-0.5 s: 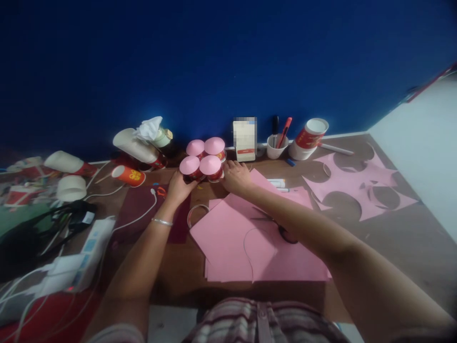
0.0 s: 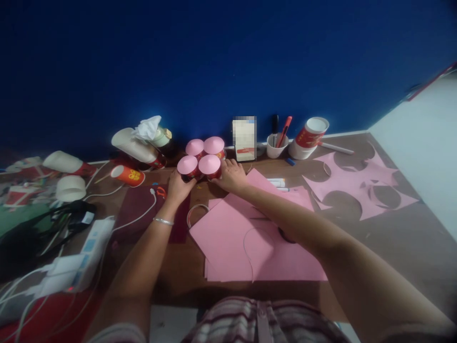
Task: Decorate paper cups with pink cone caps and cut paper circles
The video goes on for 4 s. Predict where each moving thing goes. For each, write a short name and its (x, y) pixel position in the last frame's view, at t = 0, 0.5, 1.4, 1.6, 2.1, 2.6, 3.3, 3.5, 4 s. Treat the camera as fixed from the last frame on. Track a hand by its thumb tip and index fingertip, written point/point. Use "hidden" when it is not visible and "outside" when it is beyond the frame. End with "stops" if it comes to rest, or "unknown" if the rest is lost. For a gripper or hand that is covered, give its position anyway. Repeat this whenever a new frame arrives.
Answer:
white cup holding pens: (276, 146) (276, 146) (276, 146) (277, 144) (296, 167) (360, 134) (337, 136) stops
right hand: (212, 179)/(219, 165) (237, 180)/(236, 172) (265, 161)/(261, 153) (280, 154)/(272, 146) (315, 174)/(305, 178) (365, 135)/(356, 141) (343, 138)/(335, 136) (350, 140)/(342, 130) (285, 184)/(281, 187)

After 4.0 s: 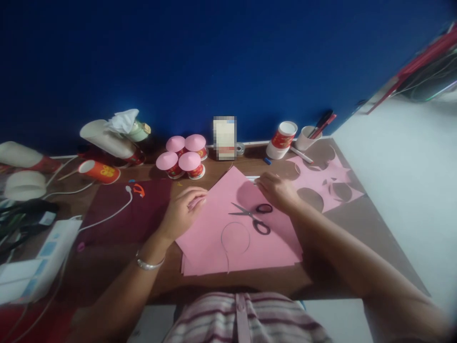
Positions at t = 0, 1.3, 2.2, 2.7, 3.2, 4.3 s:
thin tape roll: (176, 212) (176, 212) (176, 212) (178, 212) (177, 211) (166, 218)
left hand: (203, 199)/(208, 195) (208, 206)/(213, 206) (206, 211)/(210, 210) (177, 209)/(180, 202) (168, 208)/(172, 204) (194, 218)/(193, 206)
right hand: (260, 181)/(258, 184) (282, 168)/(277, 167) (282, 165)/(282, 164) (267, 187)/(266, 185) (254, 216)/(250, 208) (262, 220)/(257, 214)

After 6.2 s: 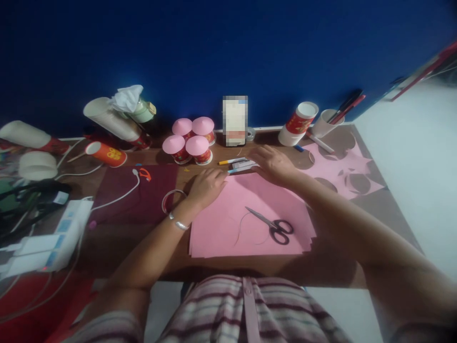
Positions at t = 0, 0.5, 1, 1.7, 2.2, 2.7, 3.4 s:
black-handled scissors: (273, 226) (273, 226) (260, 224) (261, 222) (261, 224) (263, 219) (277, 216)
left hand: (226, 181)/(227, 176) (211, 180)/(216, 175) (204, 178)/(209, 171) (214, 227)/(217, 225) (208, 203)/(202, 192) (215, 189)/(206, 185) (251, 240)/(239, 230)
right hand: (254, 166)/(246, 159) (259, 188)/(251, 182) (257, 206)/(254, 202) (271, 226)/(266, 219) (282, 228)/(269, 219) (277, 221)/(268, 214) (280, 225)/(274, 211)

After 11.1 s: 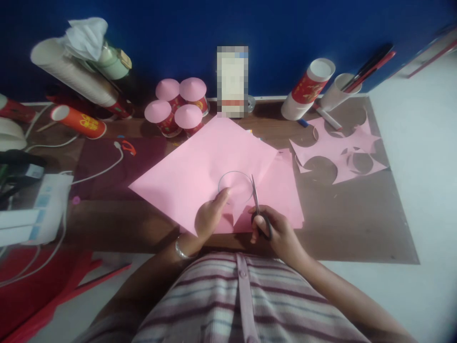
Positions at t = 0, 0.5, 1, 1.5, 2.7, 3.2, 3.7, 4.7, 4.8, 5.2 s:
pink paper sheet with drawn circle: (207, 173) (208, 174) (213, 172) (219, 170) (215, 170) (214, 173) (214, 173) (215, 171) stops

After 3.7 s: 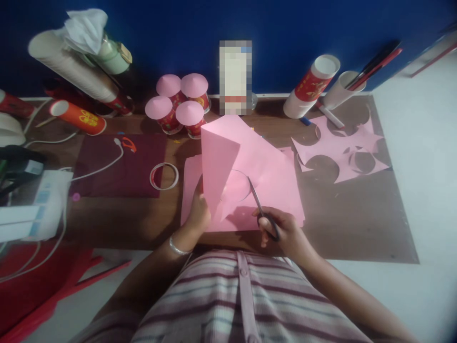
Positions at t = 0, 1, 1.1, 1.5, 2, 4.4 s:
pink paper sheet with drawn circle: (215, 171) (216, 169) (216, 169) (219, 170) (238, 169) (241, 171)

